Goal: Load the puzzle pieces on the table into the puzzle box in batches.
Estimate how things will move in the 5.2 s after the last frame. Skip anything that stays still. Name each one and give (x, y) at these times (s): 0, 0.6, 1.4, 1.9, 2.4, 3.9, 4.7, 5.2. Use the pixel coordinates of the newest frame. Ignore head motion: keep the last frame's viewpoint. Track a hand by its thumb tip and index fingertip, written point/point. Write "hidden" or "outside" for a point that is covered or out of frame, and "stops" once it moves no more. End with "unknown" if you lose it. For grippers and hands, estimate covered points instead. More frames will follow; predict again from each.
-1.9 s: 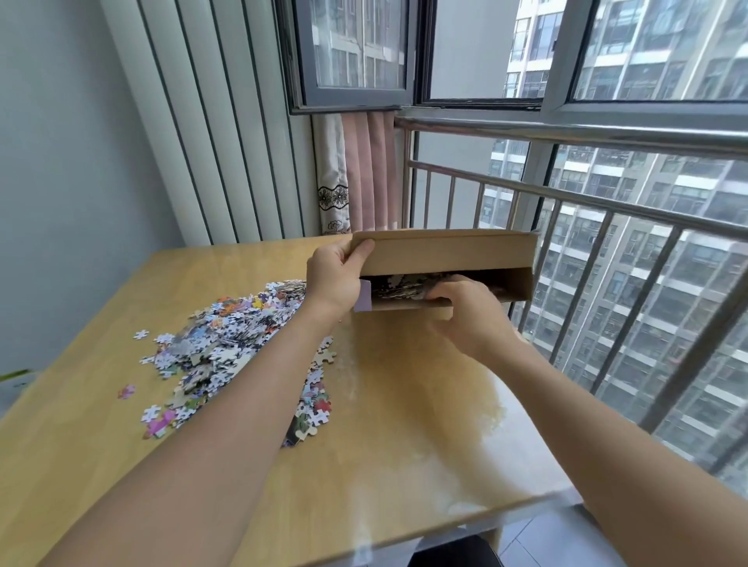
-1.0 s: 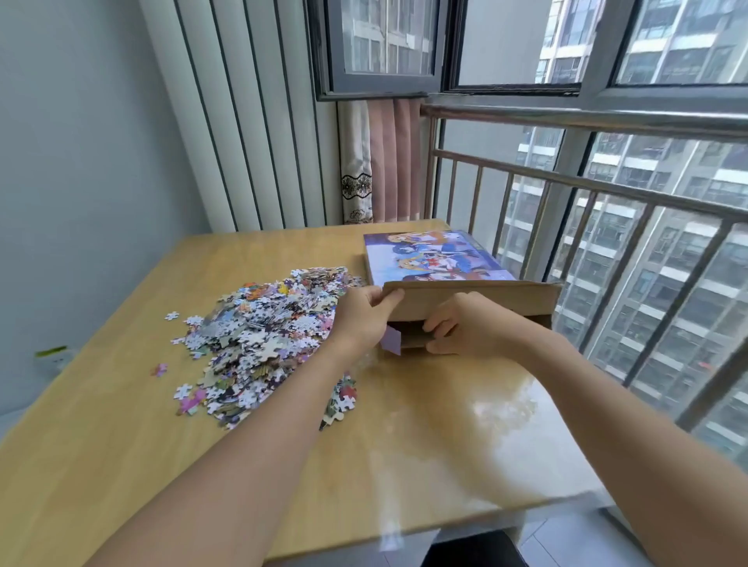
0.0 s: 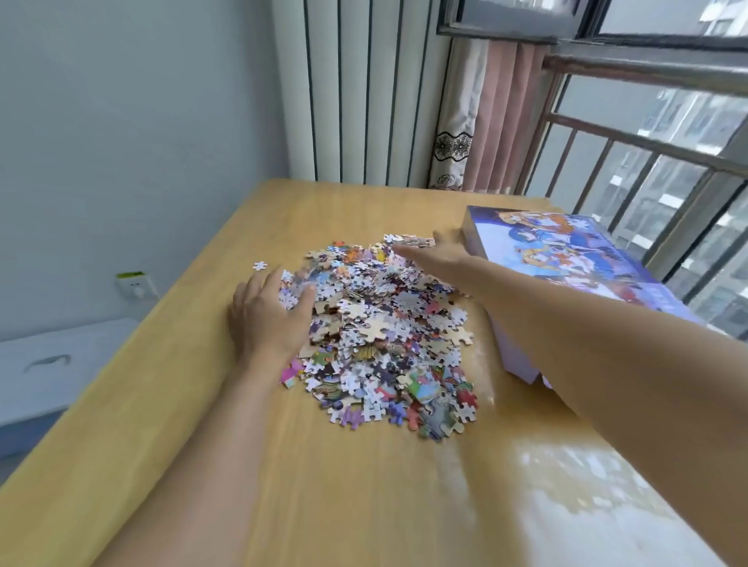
purple illustrated puzzle box: (561, 269) (561, 269) (561, 269) (561, 269) (561, 269) (548, 271) (566, 265) (590, 242)
handful of puzzle pieces: hidden hidden hidden (398, 294) (408, 283) (589, 331) (635, 331) (609, 281)
left hand: (308, 282)/(279, 267) (342, 302)/(323, 276) (345, 312)/(332, 277) (362, 319)/(343, 274) (357, 317)/(340, 277) (525, 365)/(523, 332) (588, 257)/(568, 264) (621, 220)/(622, 221)
right hand: (386, 244)/(432, 238) (368, 296)/(387, 248) (367, 308)/(393, 270) (359, 288)/(387, 285) (379, 276)/(397, 273) (572, 314)/(560, 310) (627, 315)/(626, 320) (650, 284)/(631, 274)

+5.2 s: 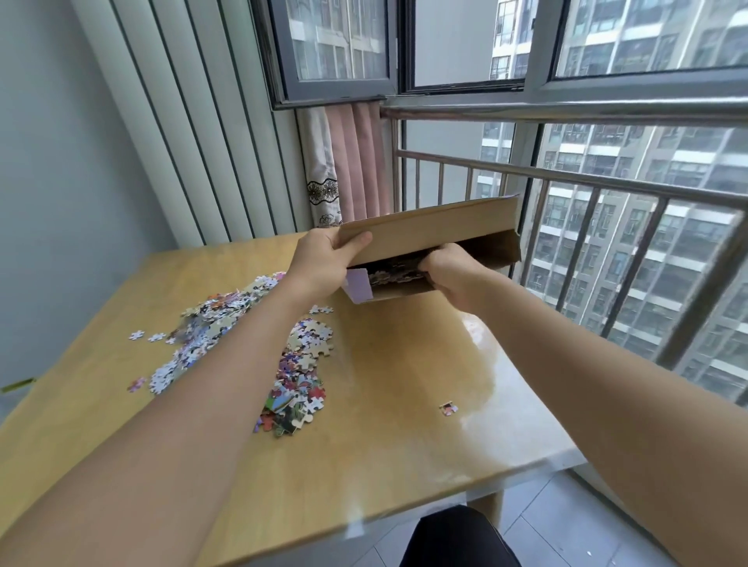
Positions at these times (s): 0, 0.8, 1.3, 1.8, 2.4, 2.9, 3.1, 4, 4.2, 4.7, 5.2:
purple illustrated puzzle box: (427, 246) (423, 280) (421, 281) (425, 275) (425, 270) (426, 267) (405, 306) (416, 285) stops
pile of puzzle pieces: (234, 345) (234, 345) (234, 345) (234, 345) (234, 345) (234, 345) (234, 345) (224, 362) (224, 365) (217, 366) (215, 368)
single reddish puzzle piece: (449, 408) (448, 412) (451, 414) (456, 423) hidden hidden hidden hidden hidden hidden hidden
left hand: (369, 232)/(373, 232) (378, 276)/(377, 280) (374, 278)/(372, 281) (377, 272)/(374, 275) (374, 264)/(375, 266) (369, 280)/(373, 284) (372, 337)/(378, 348) (238, 393)/(208, 350) (235, 390)/(210, 347) (233, 390)/(209, 348) (231, 390)/(225, 360)
right hand: (424, 269)/(418, 264) (454, 421)/(446, 412) (451, 422)/(450, 411) (455, 431)/(448, 420) (429, 292)/(434, 286) (384, 318)/(390, 328) (348, 282)/(342, 294) (213, 372)/(256, 342) (223, 362)/(252, 344) (238, 362)/(263, 341) (228, 368)/(252, 351)

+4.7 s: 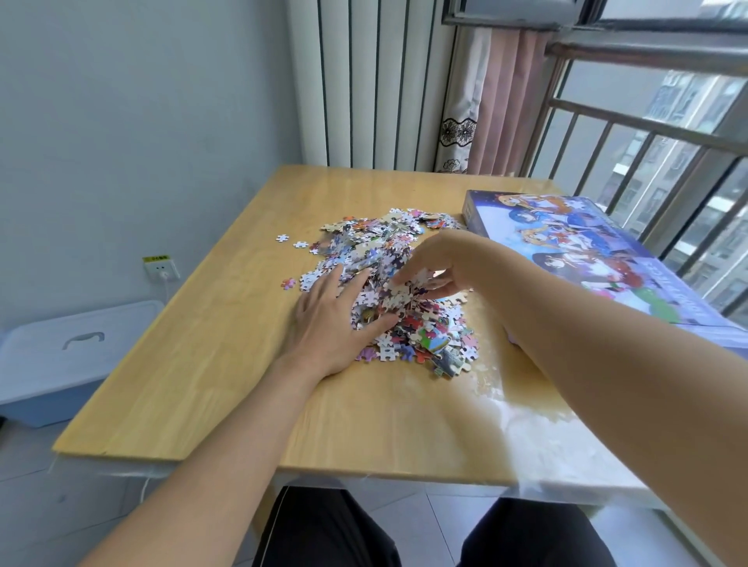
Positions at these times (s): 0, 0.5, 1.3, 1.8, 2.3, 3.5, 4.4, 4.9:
purple illustrated puzzle box: (573, 255) (573, 255) (573, 255) (573, 255) (548, 265) (596, 237) (596, 235) (588, 241)
pile of puzzle pieces: (383, 286) (384, 288) (422, 284) stops
handful of puzzle pieces: (415, 289) (425, 292) (475, 285) (579, 262) (731, 263) outside outside outside
left hand: (392, 314)/(366, 267) (387, 313)/(377, 283) (386, 297)/(376, 268) (476, 327)/(468, 275) (539, 330)/(541, 310) (573, 218)/(562, 220) (577, 209)/(571, 219) (566, 225)/(555, 238)
right hand: (394, 288)/(410, 274) (384, 291)/(401, 281) (427, 254)/(446, 259) (486, 247)/(491, 252) (554, 245)/(549, 249) (608, 262)/(609, 253) (562, 370)/(557, 350) (555, 379)/(558, 369)

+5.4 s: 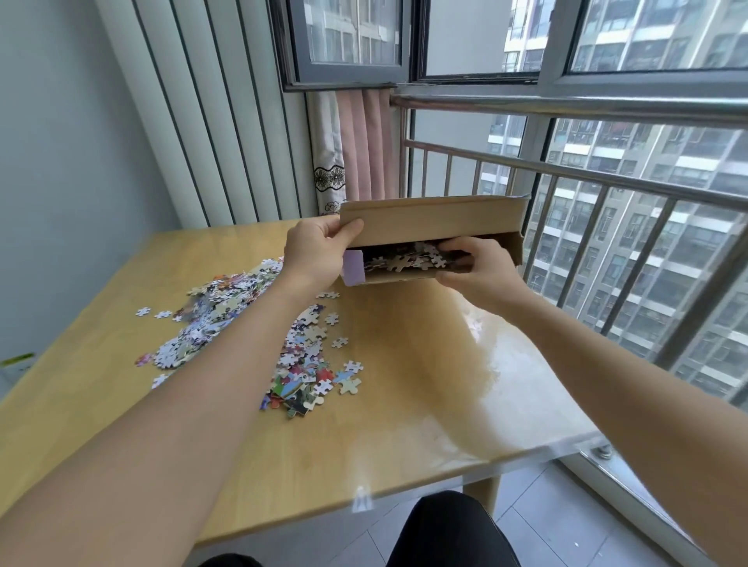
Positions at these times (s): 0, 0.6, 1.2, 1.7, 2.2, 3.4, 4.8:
purple illustrated puzzle box: (432, 236) (433, 177) (422, 277) (421, 283) stops
pile of puzzle pieces: (240, 333) (240, 333) (240, 333) (240, 333) (266, 360) (245, 361) (220, 359)
left hand: (360, 220)/(366, 226) (345, 139)/(353, 172) (393, 300)/(358, 333) (215, 278)/(211, 274) (192, 274)/(177, 277) (218, 312)/(217, 299) (156, 271)/(212, 267)
right hand: (437, 279)/(443, 251) (452, 191)/(445, 200) (401, 299)/(390, 310) (304, 260)/(313, 263) (269, 247)/(293, 246) (233, 340)/(237, 280) (210, 344)/(236, 287)

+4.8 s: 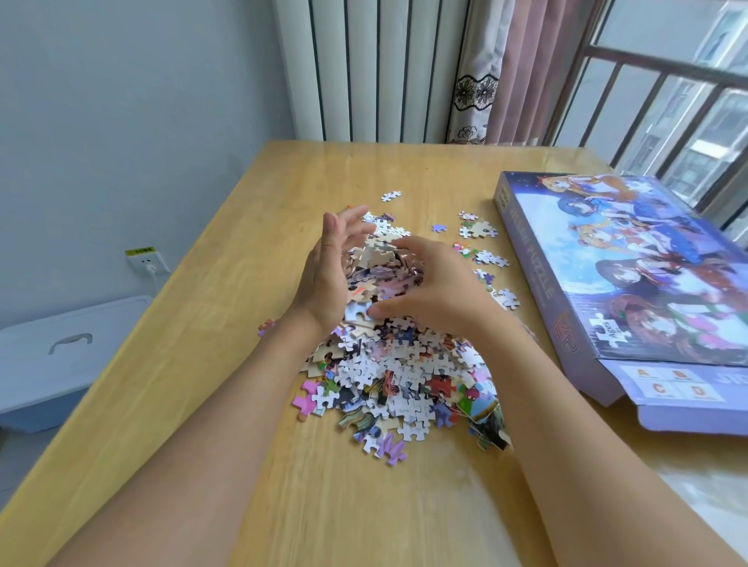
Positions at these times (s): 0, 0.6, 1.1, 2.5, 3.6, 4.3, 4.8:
purple illustrated puzzle box: (625, 269) (625, 269) (625, 269) (625, 269) (641, 250) (667, 225) (707, 217)
pile of puzzle pieces: (392, 345) (391, 344) (395, 337) (415, 331) stops
handful of puzzle pieces: (386, 278) (390, 273) (436, 269) (450, 268) (735, 289) outside (747, 260)
left hand: (329, 207)/(373, 205) (346, 220)/(383, 216) (325, 209)/(364, 214) (409, 257)/(406, 246) (646, 347)/(645, 356) (698, 216)/(662, 210) (742, 195)/(731, 182)
right hand: (365, 311)/(393, 236) (371, 303)/(402, 257) (410, 255)/(422, 261) (439, 243)/(438, 253) (737, 240)/(738, 255) outside outside

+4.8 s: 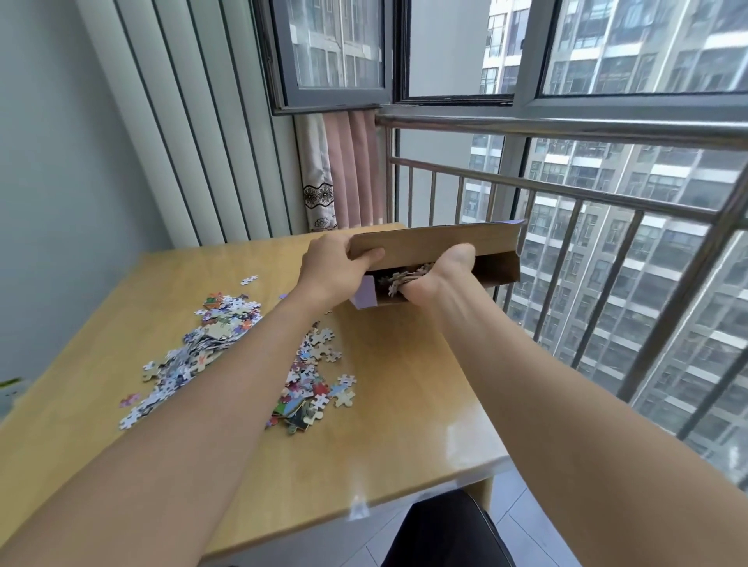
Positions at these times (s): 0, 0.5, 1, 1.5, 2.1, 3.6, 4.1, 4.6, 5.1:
purple illustrated puzzle box: (430, 257) (430, 251) (430, 237) (417, 185) (419, 273) (418, 289) stops
pile of puzzle pieces: (228, 360) (228, 360) (228, 360) (228, 360) (228, 360) (228, 360) (212, 366) (206, 376) (220, 375)
handful of puzzle pieces: (406, 278) (395, 277) (387, 262) hidden hidden hidden hidden hidden hidden
left hand: (379, 248)/(378, 242) (371, 244)/(367, 240) (362, 224)/(363, 221) (339, 143)/(346, 156) (375, 277)/(357, 306) (169, 305)/(183, 305) (180, 308)/(191, 303) (217, 334)/(216, 321) (248, 413)/(229, 347)
right hand: (445, 239)/(414, 239) (419, 259)/(407, 261) (412, 270)/(404, 264) (416, 181)/(411, 179) (423, 322)/(417, 317) (246, 268)/(260, 267) (178, 330)/(187, 333) (233, 382)/(213, 314) (276, 393)/(262, 324)

